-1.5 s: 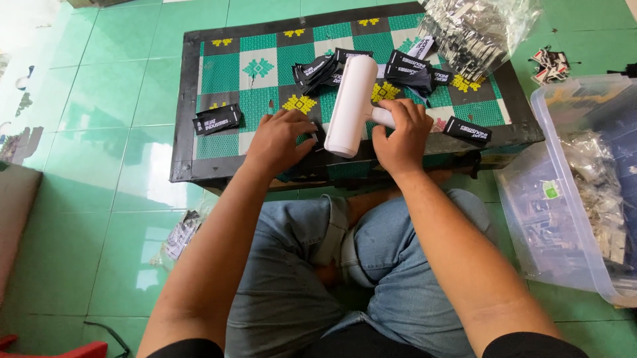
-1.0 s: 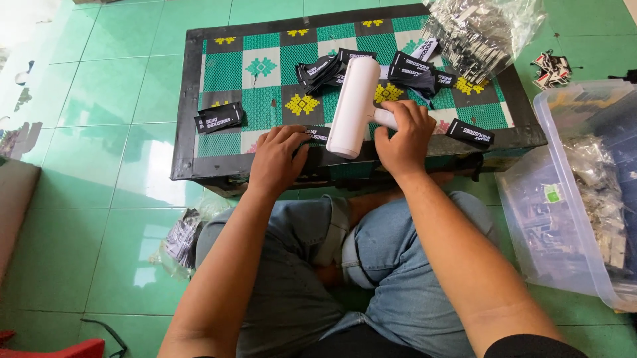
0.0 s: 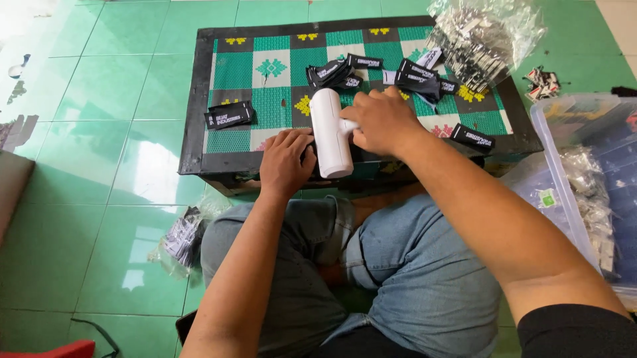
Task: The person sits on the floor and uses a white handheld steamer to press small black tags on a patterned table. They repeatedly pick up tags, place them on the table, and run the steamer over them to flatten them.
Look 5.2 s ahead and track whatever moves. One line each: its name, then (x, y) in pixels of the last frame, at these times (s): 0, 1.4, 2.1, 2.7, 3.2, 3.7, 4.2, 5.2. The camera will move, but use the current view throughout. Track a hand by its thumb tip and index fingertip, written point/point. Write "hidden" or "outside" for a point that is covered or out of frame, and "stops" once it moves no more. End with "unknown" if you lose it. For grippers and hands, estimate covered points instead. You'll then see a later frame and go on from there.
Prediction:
white handheld roller-shaped steamer: (331, 132) (362, 135) (347, 141) (335, 138) (352, 141) (336, 139) (356, 141) (363, 141)
right hand: (357, 133)/(350, 118) (380, 129)/(380, 123) (367, 136)/(367, 132) (356, 134)/(355, 128) (370, 134)/(369, 131) (355, 136)/(350, 130) (377, 135)/(375, 131) (385, 134)/(383, 129)

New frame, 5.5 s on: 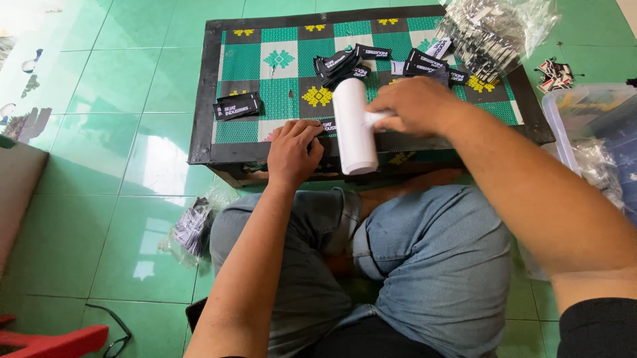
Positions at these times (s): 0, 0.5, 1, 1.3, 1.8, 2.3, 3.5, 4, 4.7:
white handheld roller-shaped steamer: (355, 126) (369, 132) (387, 130) (381, 130) (350, 130) (336, 131) (344, 130) (359, 117) (360, 131)
black tag with white lettering: (326, 125) (331, 125) (296, 119) (303, 122) (317, 121) (313, 128) (320, 129) (328, 130) (327, 130)
left hand: (315, 140)/(321, 131) (315, 140)/(322, 131) (323, 141)/(318, 133) (324, 141)/(307, 130) (329, 147)/(314, 128) (318, 154)/(319, 137) stops
right hand: (379, 120)/(373, 116) (389, 126)/(386, 121) (412, 128)/(406, 118) (403, 128)/(397, 121) (374, 130)/(369, 119) (358, 129)/(353, 120) (365, 126)/(362, 122) (381, 112)/(378, 107) (378, 125)/(376, 123)

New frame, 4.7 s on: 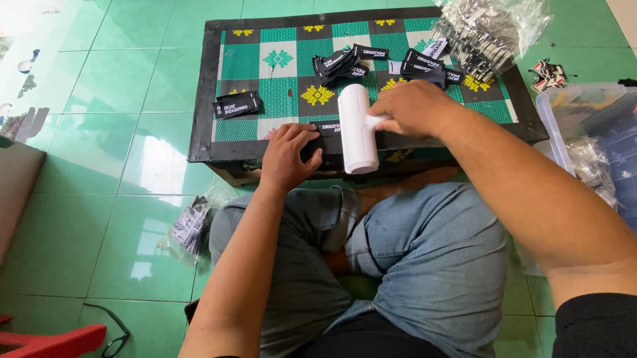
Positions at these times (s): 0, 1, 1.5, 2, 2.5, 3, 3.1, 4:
white handheld roller-shaped steamer: (358, 128) (355, 126) (378, 123) (381, 92) stops
black tag with white lettering: (326, 127) (326, 126) (332, 127) (287, 126) (331, 147) (332, 127) (334, 126) (325, 132)
left hand: (320, 151)/(318, 136) (321, 150)/(318, 136) (320, 150)/(318, 136) (287, 130)/(291, 122) (330, 159)/(330, 153) (320, 125)/(308, 116) (311, 133)/(306, 124) (317, 138)/(317, 131)
right hand: (376, 122)/(374, 120) (377, 123)/(374, 119) (403, 119)/(397, 114) (392, 110)/(397, 98) stops

